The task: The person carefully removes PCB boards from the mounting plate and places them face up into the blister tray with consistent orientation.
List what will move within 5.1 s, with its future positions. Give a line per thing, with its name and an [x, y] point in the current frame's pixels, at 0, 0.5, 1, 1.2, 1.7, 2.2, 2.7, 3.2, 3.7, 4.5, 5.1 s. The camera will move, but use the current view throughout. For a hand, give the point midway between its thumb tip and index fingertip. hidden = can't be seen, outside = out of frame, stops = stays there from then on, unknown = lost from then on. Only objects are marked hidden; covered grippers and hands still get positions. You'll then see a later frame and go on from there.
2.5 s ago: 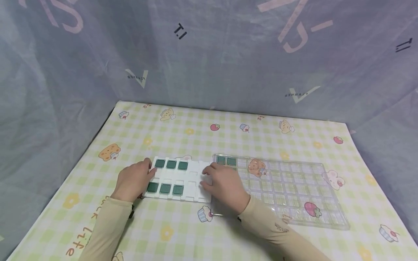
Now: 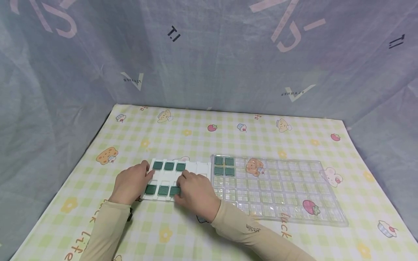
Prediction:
green square PCB board: [175, 191] [176, 190] [184, 188] [190, 186] [213, 181] [222, 182] [219, 181] [219, 181] [219, 181] [216, 179] hidden
right hand: [179, 192] [179, 191] [188, 188] [195, 186] [215, 183] [224, 184] [222, 183] [221, 183] [221, 184] [211, 179] [187, 169]

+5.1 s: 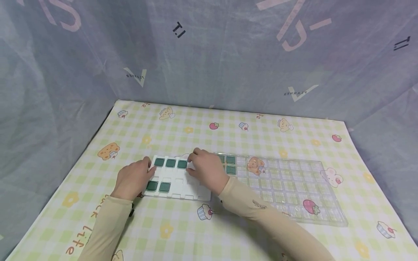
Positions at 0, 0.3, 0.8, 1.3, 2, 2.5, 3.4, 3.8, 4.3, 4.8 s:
green square PCB board: [182, 164] [182, 164] [182, 164] [182, 164] [182, 165] [184, 167] [196, 173] [206, 176] [217, 178] [227, 179]
right hand: [189, 167] [185, 166] [186, 166] [186, 166] [186, 166] [187, 168] [200, 174] [209, 178] [219, 180] [229, 181]

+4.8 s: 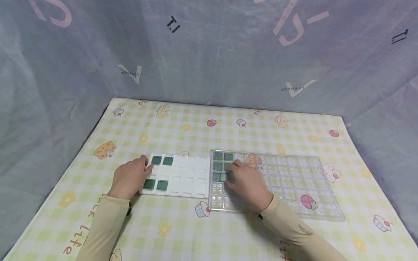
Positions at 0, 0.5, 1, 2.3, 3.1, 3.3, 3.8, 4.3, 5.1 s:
right hand: [227, 179] [233, 179] [231, 180] [227, 174] [197, 168] [188, 163] [171, 160] stops

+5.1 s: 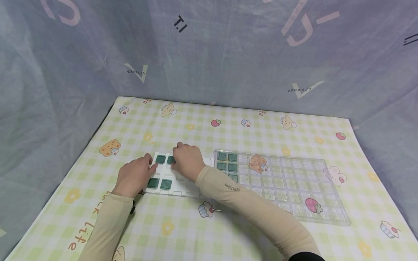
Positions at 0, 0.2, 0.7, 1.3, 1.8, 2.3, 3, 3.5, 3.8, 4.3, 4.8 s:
green square PCB board: [172, 160] [172, 160] [171, 160] [172, 160] [176, 164] [184, 170] [211, 180] [220, 189] stops
right hand: [175, 162] [175, 161] [174, 161] [175, 161] [179, 165] [187, 171] [214, 182] [224, 191] stops

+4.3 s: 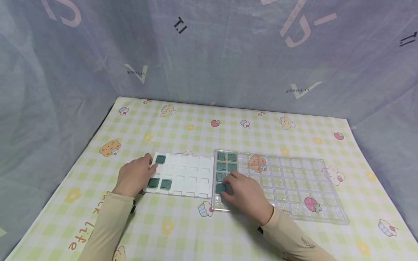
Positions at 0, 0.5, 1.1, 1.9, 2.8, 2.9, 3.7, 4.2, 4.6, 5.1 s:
right hand: [224, 190] [224, 190] [223, 190] [198, 186] [169, 185] stops

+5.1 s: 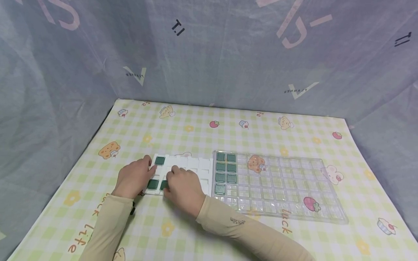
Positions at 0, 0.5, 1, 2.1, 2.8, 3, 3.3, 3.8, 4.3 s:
green square PCB board: [165, 185] [173, 182] [186, 184] [227, 188] [232, 190] stops
right hand: [170, 186] [177, 182] [190, 185] [230, 189] [235, 192] stops

